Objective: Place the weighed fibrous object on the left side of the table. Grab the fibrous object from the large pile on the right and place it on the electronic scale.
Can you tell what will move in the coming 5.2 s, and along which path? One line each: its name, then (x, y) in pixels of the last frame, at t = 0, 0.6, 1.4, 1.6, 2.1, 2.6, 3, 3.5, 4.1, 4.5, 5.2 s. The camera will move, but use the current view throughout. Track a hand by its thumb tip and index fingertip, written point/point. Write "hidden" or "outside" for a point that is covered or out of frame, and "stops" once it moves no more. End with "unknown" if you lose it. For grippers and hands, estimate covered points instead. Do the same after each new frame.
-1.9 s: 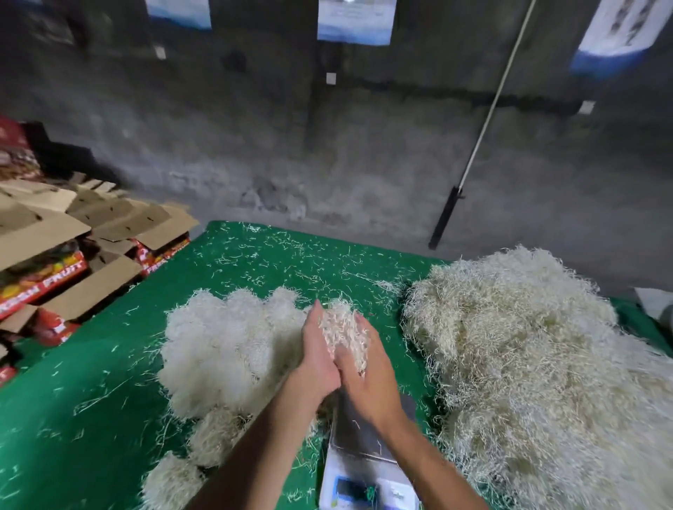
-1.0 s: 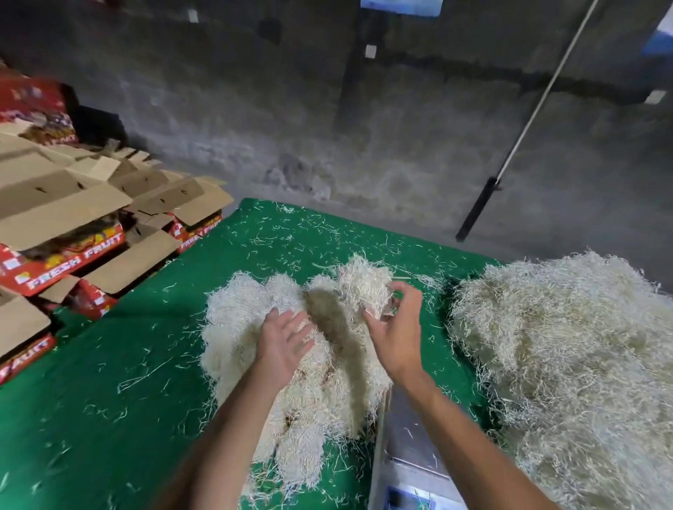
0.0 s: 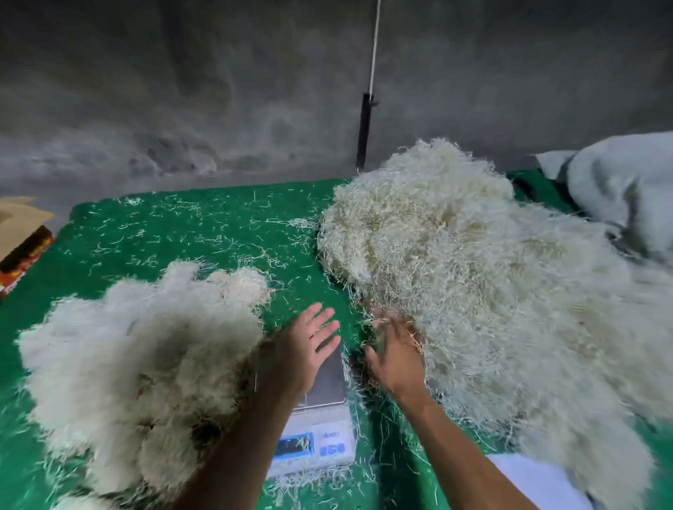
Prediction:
ball of pale shredded fibers: hidden hidden (404, 208) (416, 198) (414, 204) (418, 235) (338, 215) (355, 252) (293, 330) (268, 349) (296, 364)
left hand: (311, 322)/(321, 313) (401, 329)/(397, 314) (415, 204)/(405, 196) (474, 191)/(439, 183) (410, 197)/(409, 200) (421, 220)/(408, 227) (344, 228)/(336, 221) (381, 239)/(372, 240) (278, 328)/(262, 314) (237, 350)/(222, 345) (259, 361)/(252, 367)
right hand: (368, 346)/(383, 328) (381, 333)/(380, 329) (421, 261)/(448, 202) (446, 239)/(452, 200) (426, 216)/(450, 226) (447, 222)/(464, 238) (455, 226)/(471, 231) (372, 275)/(369, 211) (314, 317)/(323, 343) (278, 338)/(286, 344) (349, 360)/(354, 344)

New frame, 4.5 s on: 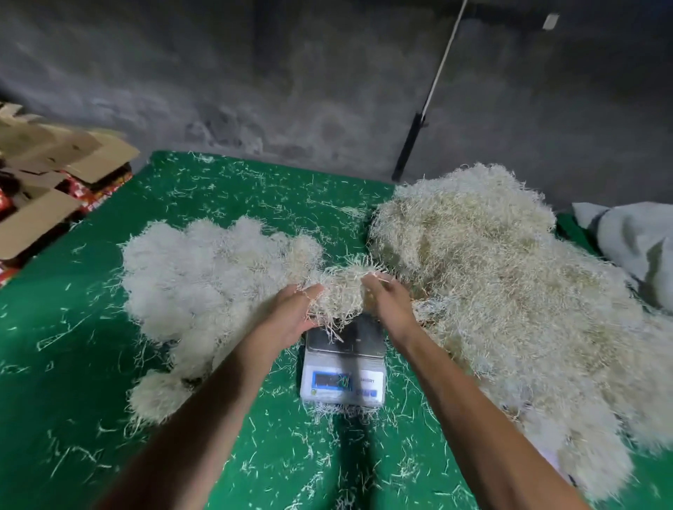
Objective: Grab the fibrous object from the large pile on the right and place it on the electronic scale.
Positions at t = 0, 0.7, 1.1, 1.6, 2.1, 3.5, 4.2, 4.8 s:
ball of pale shredded fibers: (340, 293) (346, 319) stops
small tuft of pale fibers: hidden hidden (426, 344) (426, 344) (426, 344) (413, 359) (374, 286) (364, 292)
left hand: (326, 283)/(300, 283) (327, 303)/(317, 308) (292, 351)/(299, 360) (306, 409)/(306, 387) (323, 436)/(317, 401) (411, 363)/(404, 355) (379, 274)/(367, 264) (345, 302)/(361, 273)
right hand: (364, 280)/(365, 288) (394, 324)/(398, 314) (398, 378)/(408, 355) (397, 400)/(404, 378) (372, 451)/(366, 436) (421, 364)/(418, 362) (379, 308)/(377, 301) (373, 298)/(374, 285)

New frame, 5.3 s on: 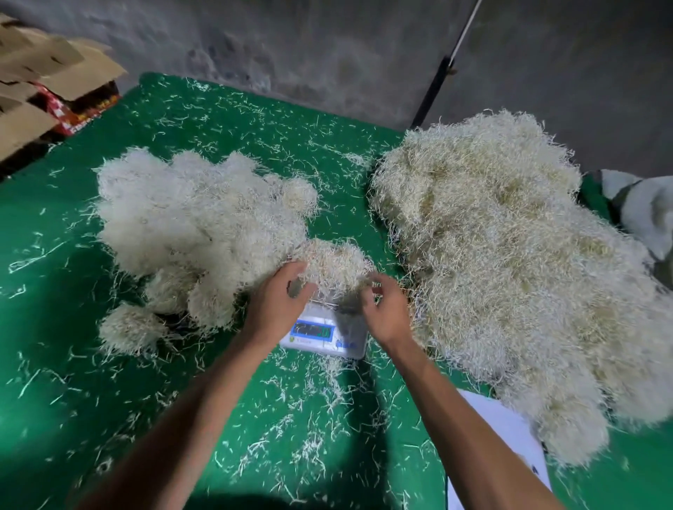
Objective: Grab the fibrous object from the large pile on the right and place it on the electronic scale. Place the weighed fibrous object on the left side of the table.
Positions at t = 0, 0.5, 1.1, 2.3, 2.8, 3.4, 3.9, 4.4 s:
ball of pale shredded fibers: (334, 269) (334, 269) (334, 272) (322, 201) (349, 203) (300, 185) (292, 192) (292, 192)
left hand: (315, 285)/(304, 262) (297, 300)/(291, 283) (318, 246)/(298, 231) (329, 181)/(362, 195) (339, 192)/(366, 208) (251, 226)/(277, 228) (330, 226)/(342, 229) (411, 296)/(406, 287)
right hand: (366, 287)/(369, 278) (362, 293)/(369, 283) (368, 248)/(361, 257) (330, 183)/(323, 157) (343, 179)/(345, 156) (268, 168)/(286, 150) (345, 204)/(350, 200) (395, 335)/(406, 318)

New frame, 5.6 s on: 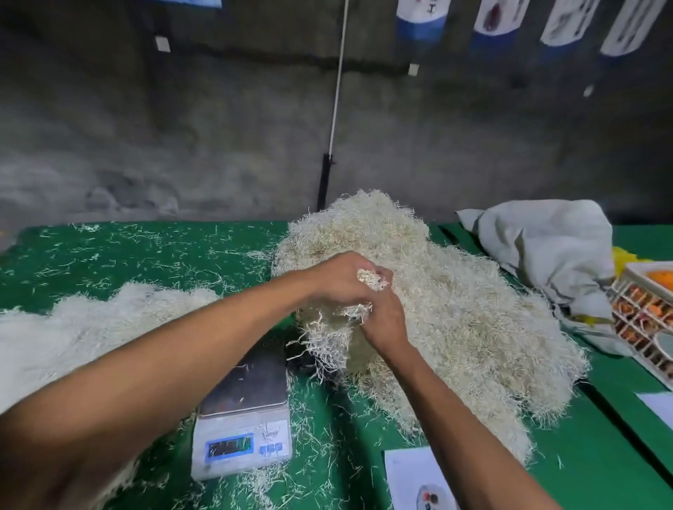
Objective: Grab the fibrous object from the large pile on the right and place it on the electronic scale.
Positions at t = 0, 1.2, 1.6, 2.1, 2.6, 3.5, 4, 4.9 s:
clump of pale shredded fibers: (345, 313) (354, 271) (301, 251) (293, 272) (290, 243) (271, 286) (242, 318) (221, 379)
left hand: (379, 301)/(382, 272) (329, 244)/(326, 218) (330, 211)/(292, 199) (320, 279)/(283, 227) (278, 227)/(264, 211) (285, 283)/(272, 271) (234, 314)/(231, 319) (198, 390)/(187, 382)
right hand: (369, 308)/(369, 286) (417, 268)/(412, 259) (276, 305)/(306, 295) (303, 258)/(297, 242) (298, 277)/(307, 275) (279, 299)/(282, 242) (250, 311)/(264, 323) (295, 352)/(297, 344)

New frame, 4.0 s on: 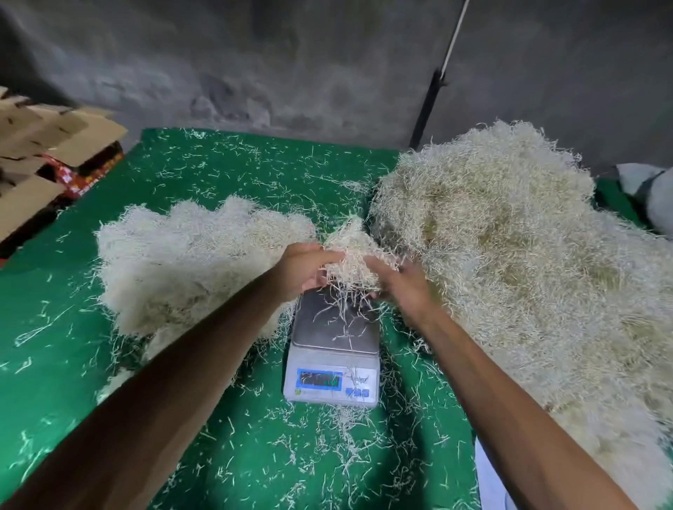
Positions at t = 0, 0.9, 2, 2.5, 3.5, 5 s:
clump of pale shredded fibers: (352, 262) (323, 316) (327, 322) (320, 321) (341, 311) (336, 316)
left hand: (344, 256)/(339, 260) (300, 326)/(288, 313) (299, 325)/(305, 308) (291, 332)/(286, 302) (336, 322)/(328, 282) (314, 331)/(297, 302)
right hand: (366, 258)/(373, 271) (401, 310)/(401, 300) (358, 350)/(354, 349) (354, 349)/(348, 351) (361, 307)/(360, 297) (376, 315)/(385, 305)

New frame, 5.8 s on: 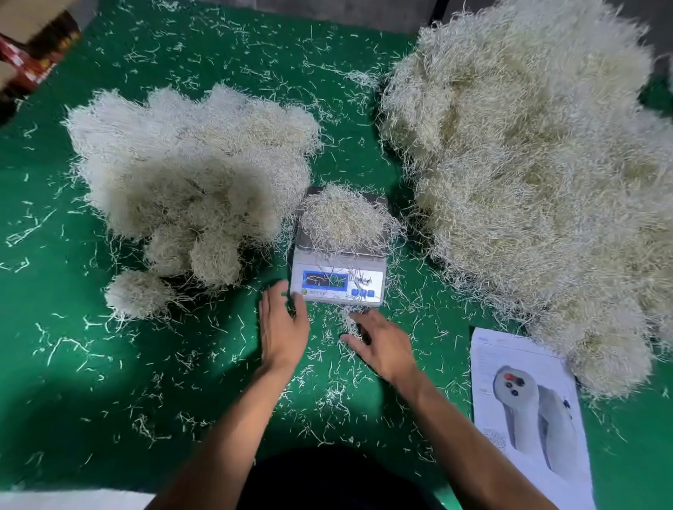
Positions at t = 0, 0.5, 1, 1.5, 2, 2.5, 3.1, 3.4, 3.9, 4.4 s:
left hand: (297, 296)/(291, 284) (305, 306)/(302, 290) (308, 309)/(306, 294) (322, 320)/(320, 301) (348, 340)/(336, 304) (338, 346)/(331, 309) (349, 332)/(338, 300) (330, 321)/(325, 297) (339, 355)/(341, 321) (335, 362)/(339, 328)
right hand: (343, 332)/(350, 311) (370, 219)/(370, 216) (400, 223)/(390, 243) (395, 312)/(405, 281) (390, 314)/(384, 288) (408, 335)/(419, 311) (346, 359)/(366, 317) (339, 359)/(337, 339) (343, 349)/(340, 320) (352, 371)/(341, 336)

